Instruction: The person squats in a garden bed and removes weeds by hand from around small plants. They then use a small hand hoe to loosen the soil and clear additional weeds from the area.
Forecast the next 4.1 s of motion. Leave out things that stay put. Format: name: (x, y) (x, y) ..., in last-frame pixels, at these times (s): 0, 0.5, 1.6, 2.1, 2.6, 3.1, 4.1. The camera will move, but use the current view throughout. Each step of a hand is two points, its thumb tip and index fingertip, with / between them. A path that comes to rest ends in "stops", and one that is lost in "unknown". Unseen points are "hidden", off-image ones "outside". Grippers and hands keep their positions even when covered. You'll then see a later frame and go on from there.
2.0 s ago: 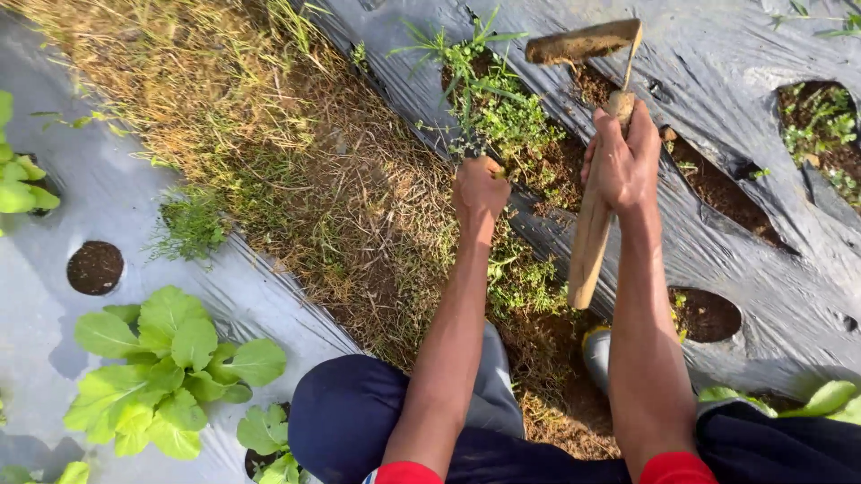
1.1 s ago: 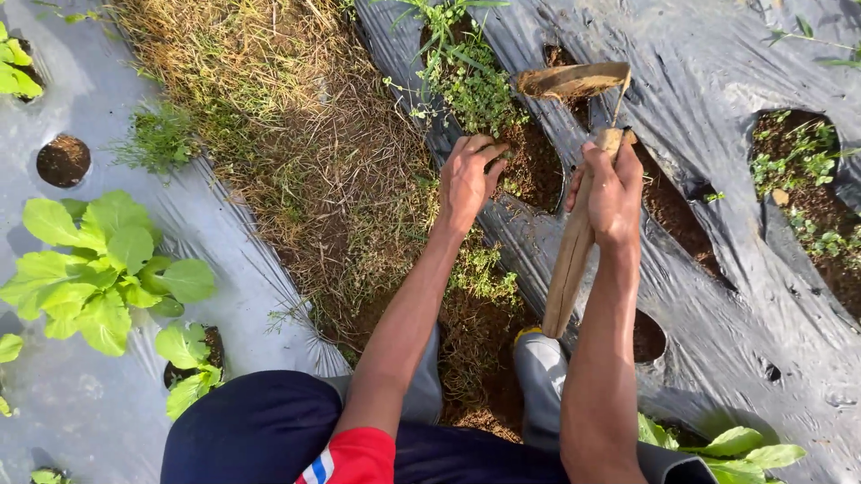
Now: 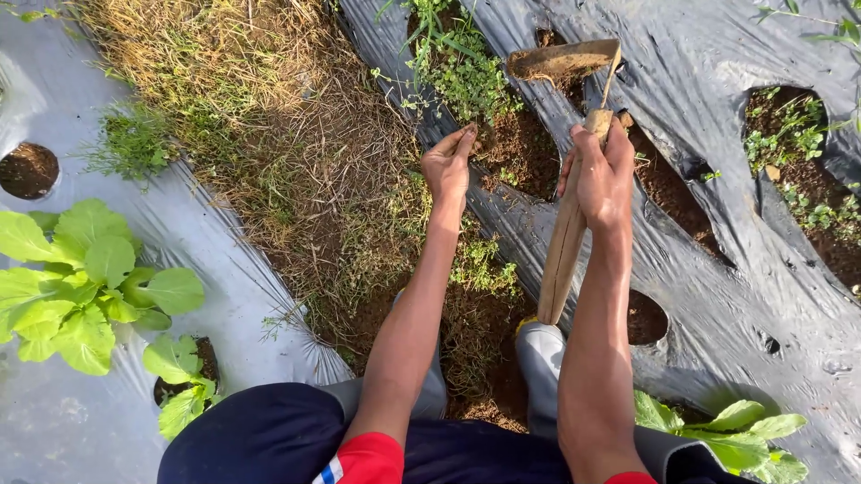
small hand hoe with wooden handle: (589, 148) (576, 160) (572, 156) (573, 157) (571, 151) (577, 157) (608, 154)
left hand: (473, 138)/(471, 131) (421, 176)/(415, 187) (456, 117)/(462, 117) (487, 140)/(488, 132) (482, 116)/(483, 101) (454, 220)/(454, 205) (510, 108)/(513, 102)
right hand: (579, 128)/(576, 133) (564, 145)/(560, 148) (560, 141)/(556, 144) (560, 141)/(557, 145) (562, 138)/(555, 140) (571, 139)/(561, 142) (606, 135)/(597, 145)

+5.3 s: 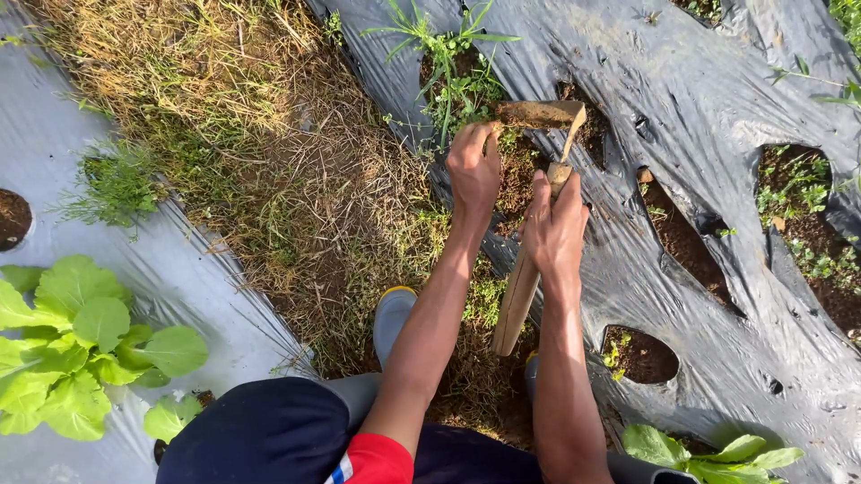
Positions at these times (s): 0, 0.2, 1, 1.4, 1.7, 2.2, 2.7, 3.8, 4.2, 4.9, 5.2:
small hand hoe with wooden handle: (548, 198) (558, 208) (575, 207) (566, 210) (571, 197) (548, 193) (562, 209) (592, 225) (589, 228) (562, 214) (566, 214)
left hand: (491, 135)/(493, 128) (484, 140)/(485, 133) (478, 143)/(480, 132) (478, 142)/(481, 131) (479, 144)/(483, 134) (477, 146)/(482, 137) (473, 154)/(476, 144) (493, 151)/(488, 138) (491, 144)/(480, 138) (452, 162)/(444, 155) (393, 218)/(390, 212)
right hand: (545, 174)/(542, 186) (552, 180)/(546, 195) (574, 176)/(564, 189) (561, 187)/(554, 200) (567, 169)/(558, 182) (545, 173)/(538, 182) (556, 184)/(547, 197) (588, 203)/(573, 213) (586, 206)/(577, 214) (560, 195)/(547, 199) (568, 188)/(555, 194)

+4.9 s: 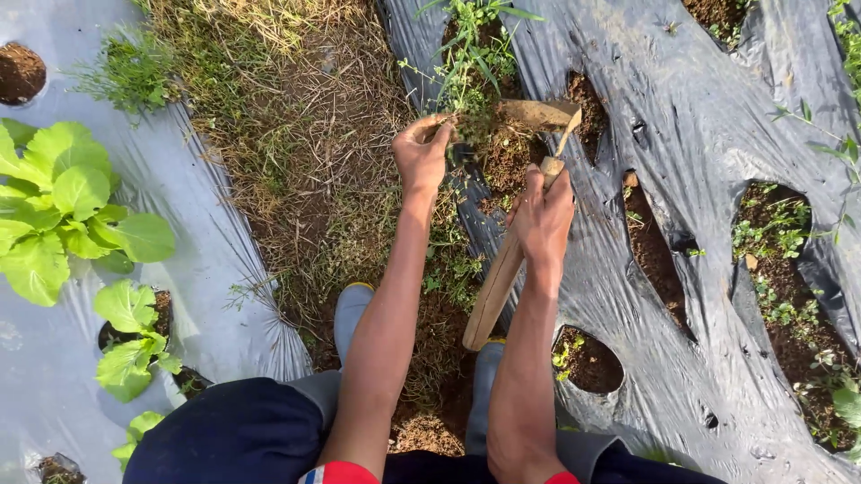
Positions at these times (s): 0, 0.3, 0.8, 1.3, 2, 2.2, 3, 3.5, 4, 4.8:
small hand hoe with wooden handle: (540, 192) (542, 191) (529, 187) (526, 178) (514, 186) (523, 191) (526, 195) (522, 199) (522, 196) (528, 195)
left hand: (451, 126)/(446, 118) (384, 173)/(383, 166) (485, 98)/(477, 82) (473, 119)/(477, 113) (466, 126)/(470, 118) (467, 124)/(470, 119) (411, 160)/(392, 142) (482, 133)/(479, 125) (468, 135)/(469, 127) (471, 135)/(468, 132)
right hand: (541, 171)/(530, 176) (549, 163)/(537, 170) (535, 157)/(522, 167) (532, 150)/(518, 157) (515, 161)/(505, 169) (527, 162)/(515, 171) (530, 169)/(519, 178) (527, 175)/(515, 185) (528, 169)/(516, 177) (533, 168)/(525, 178)

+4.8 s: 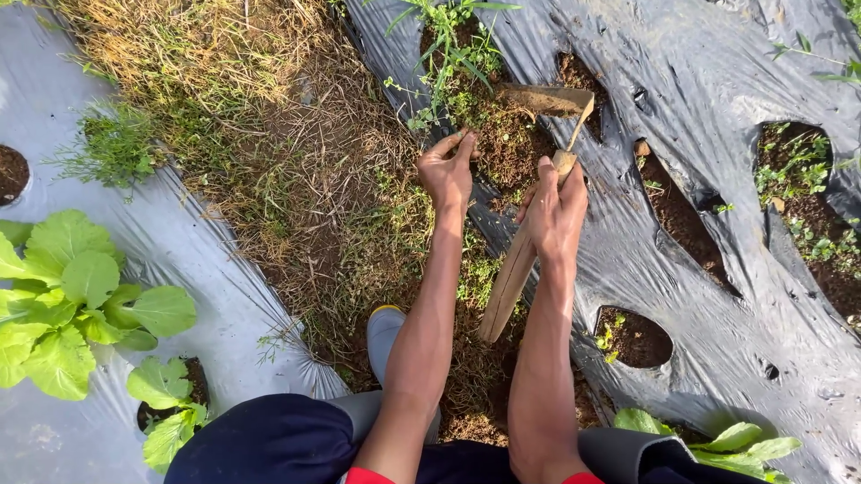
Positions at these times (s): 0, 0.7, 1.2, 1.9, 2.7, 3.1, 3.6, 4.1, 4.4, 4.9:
small hand hoe with wooden handle: (550, 186) (544, 192) (557, 202) (561, 219) (570, 212) (583, 209) (580, 210) (585, 214) (583, 211) (596, 211)
small leafy weed clump: hidden hidden (472, 152) (487, 163) (486, 157) (459, 150) hidden hidden hidden hidden
thin weed sprig with roots: hidden hidden hidden hidden hidden hidden hidden (484, 151) (486, 146) (490, 129)
left hand: (473, 137)/(469, 134) (482, 183)/(482, 185) (471, 163)/(478, 158) (485, 173)/(478, 159) (481, 166)/(478, 152) (452, 148)/(450, 141) (456, 187)/(447, 167) (489, 162)/(486, 159) (487, 157)/(491, 154) (490, 143)/(489, 135)
right hand: (551, 159)/(542, 169) (538, 167)/(532, 181) (555, 177)/(546, 187) (558, 193)/(550, 209) (568, 186)/(559, 198) (581, 184)/(573, 196) (575, 187)/(568, 197) (582, 188)/(573, 203) (582, 187)/(574, 202) (594, 189)/(586, 202)

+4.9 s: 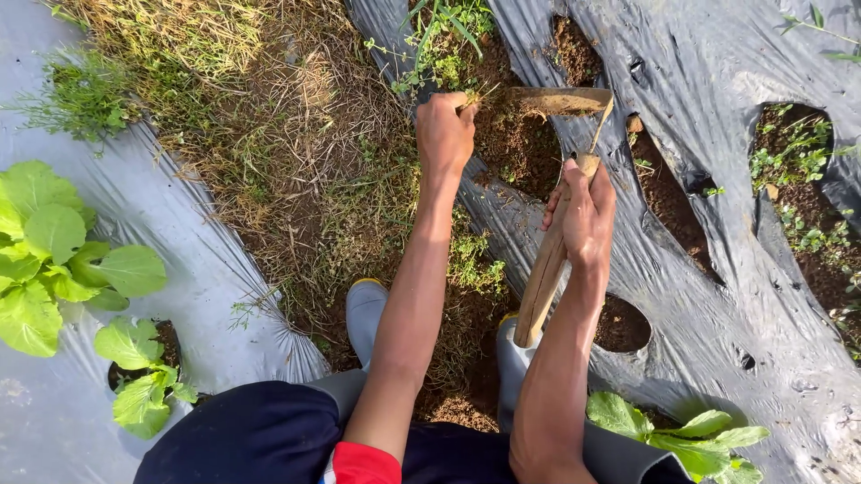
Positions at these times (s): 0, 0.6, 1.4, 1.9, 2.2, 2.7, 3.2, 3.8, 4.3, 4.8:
small hand hoe with wooden handle: (577, 188) (599, 180) (593, 169) (620, 135) (616, 137) (625, 142) (637, 129) (618, 141) (658, 113) (652, 114)
left hand: (474, 113)/(474, 105) (515, 148)/(519, 147) (503, 158)/(488, 158) (507, 160)/(510, 156) (515, 163)/(526, 160) (541, 164)/(544, 153) (535, 166)/(547, 160) (538, 165)/(544, 152) (565, 150)/(566, 151) (413, 237)/(403, 230)
right hand: (576, 165)/(568, 179) (591, 154)/(582, 167) (569, 151)/(570, 175) (585, 122)/(602, 145) (578, 135)/(599, 147) (573, 151)/(600, 148) (583, 132)/(613, 127) (565, 150)/(588, 133) (601, 117)/(640, 123) (598, 92)/(632, 120)

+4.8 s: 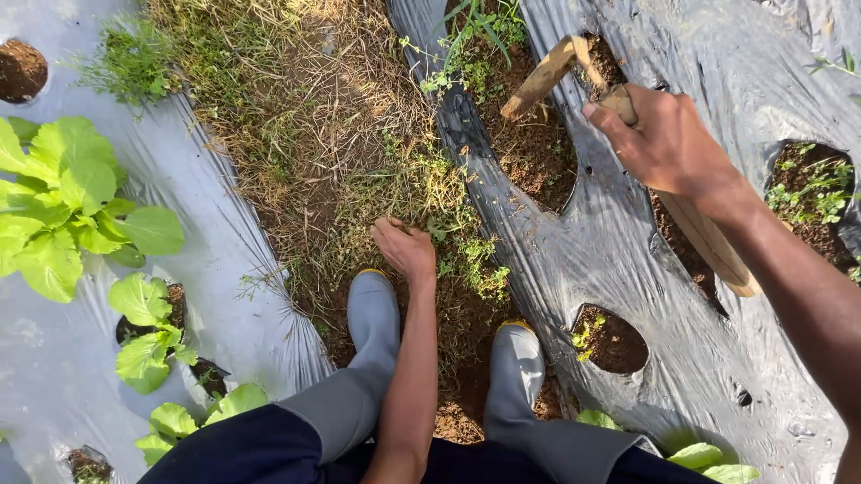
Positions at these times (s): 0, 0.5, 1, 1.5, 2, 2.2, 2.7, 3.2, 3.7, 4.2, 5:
small hand hoe with wooden handle: (640, 136) (633, 138) (620, 145) (588, 141) (611, 146) (618, 137) (607, 127) (584, 108) (534, 100) (525, 164) (497, 159)
left hand: (409, 234)/(400, 226) (484, 170)/(493, 128) (500, 172)/(497, 162) (501, 180)/(490, 179) (504, 154)/(498, 148) (519, 157)/(508, 141) (537, 122)/(522, 98) (504, 89)/(507, 81) (516, 106)/(509, 85) (483, 106)/(484, 101) (458, 89)/(459, 82)
right hand: (591, 109)/(621, 140) (588, 101)/(616, 137) (578, 112)/(604, 146) (542, 112)/(562, 135) (572, 112)/(598, 142) (581, 99)/(599, 137) (588, 88)/(595, 132) (571, 71)/(570, 103) (536, 58)/(522, 84) (532, 128)/(518, 149) (503, 120)/(491, 137)

